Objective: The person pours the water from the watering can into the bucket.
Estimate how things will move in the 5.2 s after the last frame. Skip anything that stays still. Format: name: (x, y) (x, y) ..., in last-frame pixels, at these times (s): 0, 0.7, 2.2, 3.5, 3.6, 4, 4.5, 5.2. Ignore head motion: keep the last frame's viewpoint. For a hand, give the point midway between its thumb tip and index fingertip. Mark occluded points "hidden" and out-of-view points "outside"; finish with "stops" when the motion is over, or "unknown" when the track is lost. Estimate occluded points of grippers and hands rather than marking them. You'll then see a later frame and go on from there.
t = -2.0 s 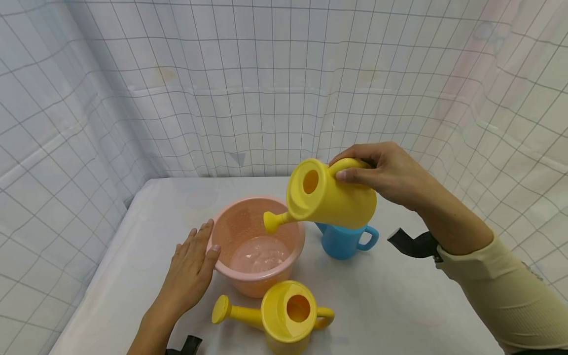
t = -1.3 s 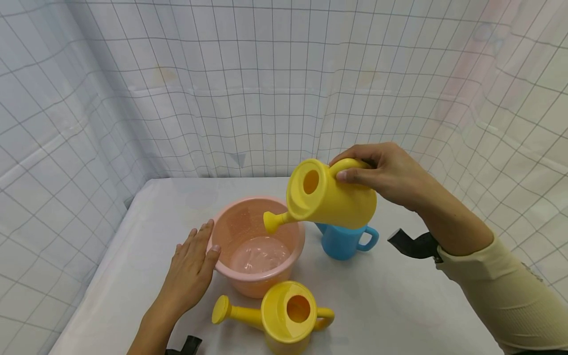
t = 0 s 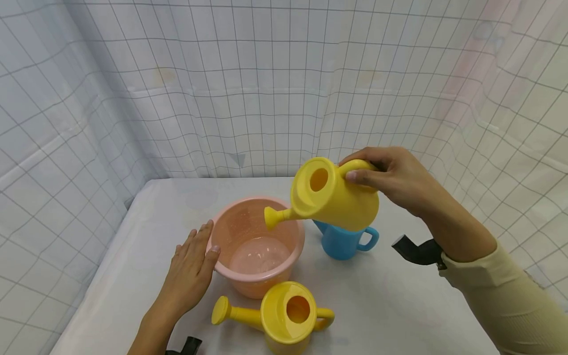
yellow watering can: (337, 196) (339, 197) (354, 220) (361, 245) (361, 247) (362, 253) (361, 260) (369, 263)
right hand: (333, 173) (339, 173) (374, 204) (382, 239) (383, 241) (385, 247) (383, 255) (391, 262)

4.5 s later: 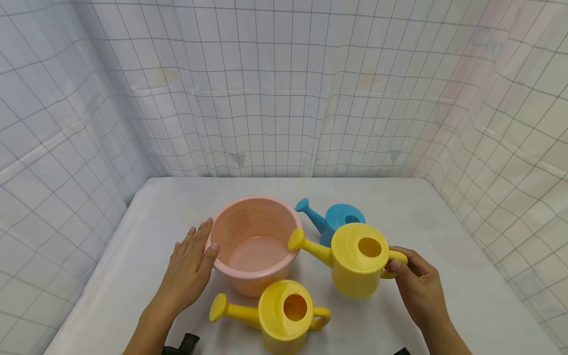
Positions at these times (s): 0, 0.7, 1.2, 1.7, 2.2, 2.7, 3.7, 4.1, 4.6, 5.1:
yellow watering can: (359, 259) (366, 263) (369, 267) (365, 274) (363, 278) (362, 279) stops
right hand: (379, 255) (388, 262) (389, 265) (384, 272) (381, 275) (380, 275) (377, 279) (376, 281) (376, 280) (382, 267)

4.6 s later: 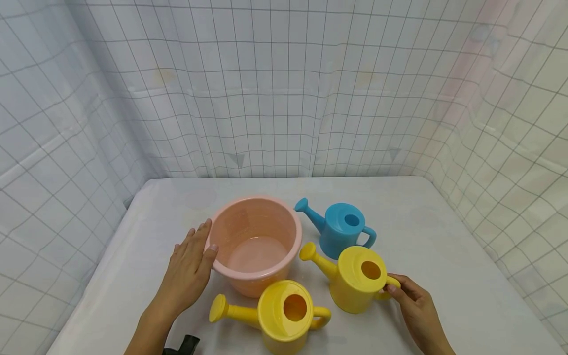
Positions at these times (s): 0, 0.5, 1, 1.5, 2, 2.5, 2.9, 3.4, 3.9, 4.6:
right hand: (377, 280) (383, 266) (382, 252) (378, 240) (372, 229) (365, 226) (361, 227) (356, 226) (355, 228) (355, 231)

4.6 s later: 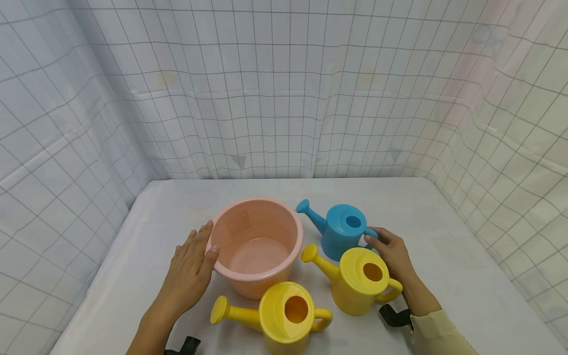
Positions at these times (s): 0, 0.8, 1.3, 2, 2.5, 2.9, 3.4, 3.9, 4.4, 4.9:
blue watering can: (343, 232) (344, 231) (344, 232) (348, 232) (351, 231) (354, 229) (361, 222) (366, 214) (365, 210) (360, 213)
right hand: (356, 232) (355, 234) (356, 233) (360, 229) (364, 227) (367, 225) (375, 216) (381, 207) stops

